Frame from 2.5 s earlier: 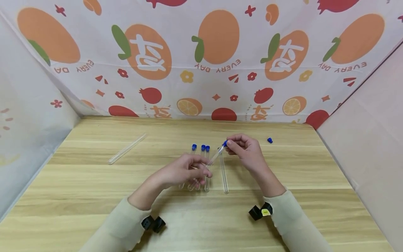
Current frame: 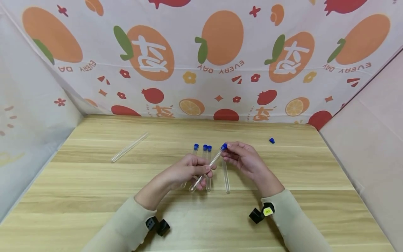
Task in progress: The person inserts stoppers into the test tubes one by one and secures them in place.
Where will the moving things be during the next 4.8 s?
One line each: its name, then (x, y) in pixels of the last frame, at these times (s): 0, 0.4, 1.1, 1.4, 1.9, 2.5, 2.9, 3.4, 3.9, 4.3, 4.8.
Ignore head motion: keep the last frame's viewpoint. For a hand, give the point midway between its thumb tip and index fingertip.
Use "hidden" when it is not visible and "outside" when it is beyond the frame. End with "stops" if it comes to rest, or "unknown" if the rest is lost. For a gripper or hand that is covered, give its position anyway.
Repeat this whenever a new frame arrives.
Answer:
clear test tube: (207, 169) (204, 174) (205, 174) (207, 173) (208, 173) (212, 172) (210, 165) (214, 166) (217, 168) stops
blue stopper: (224, 146) (222, 150) (224, 151) (224, 149) (224, 147) (226, 145) (221, 139) (219, 137) (219, 141) (219, 144) (218, 144)
left hand: (203, 169) (200, 175) (202, 176) (203, 172) (204, 173) (206, 172) (204, 163) (202, 160) (205, 163) (205, 166) (206, 166)
right hand: (216, 146) (212, 152) (215, 152) (216, 147) (215, 148) (216, 145) (215, 142) (210, 149) (211, 150) (211, 154) (211, 155)

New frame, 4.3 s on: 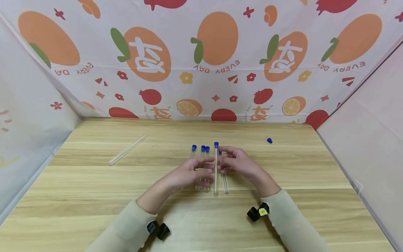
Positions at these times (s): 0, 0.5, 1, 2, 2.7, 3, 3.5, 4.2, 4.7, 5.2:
blue stopper: (216, 144) (215, 145) (214, 145) (212, 151) stops
left hand: (202, 166) (203, 165) (205, 164) (205, 168) (196, 154) (178, 140) (134, 127) (122, 141) (122, 143) (122, 146)
right hand: (208, 154) (208, 155) (206, 155) (204, 159) (213, 151) (228, 141) (246, 134) (256, 137) (258, 139) (257, 141)

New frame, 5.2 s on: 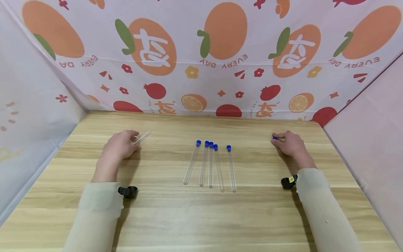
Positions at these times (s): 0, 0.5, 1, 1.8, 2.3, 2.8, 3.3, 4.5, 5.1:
clear test tube: (133, 144) (135, 145) (147, 144) (174, 149) (193, 156) (202, 159) (205, 162) (212, 162) (211, 163)
blue stopper: (275, 138) (276, 139) (275, 137) (251, 133) (249, 129) (239, 137) (232, 141) (231, 139) (228, 138)
left hand: (127, 141) (128, 145) (139, 141) (169, 143) (185, 149) (193, 155) (196, 159) (206, 164) (206, 163)
right hand: (262, 137) (262, 138) (261, 138) (236, 132) (237, 127) (228, 135) (223, 138) (221, 136) (218, 137)

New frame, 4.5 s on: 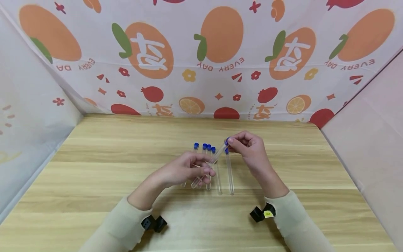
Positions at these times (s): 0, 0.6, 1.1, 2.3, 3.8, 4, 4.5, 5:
clear test tube: (209, 165) (208, 166) (204, 169) (207, 166) (221, 171) stops
blue stopper: (227, 141) (225, 141) (222, 145) (226, 142) (221, 143) stops
left hand: (203, 167) (203, 166) (200, 169) (205, 164) (205, 154) (205, 153) (206, 156) (208, 153)
right hand: (218, 139) (216, 140) (212, 145) (216, 140) (211, 150) stops

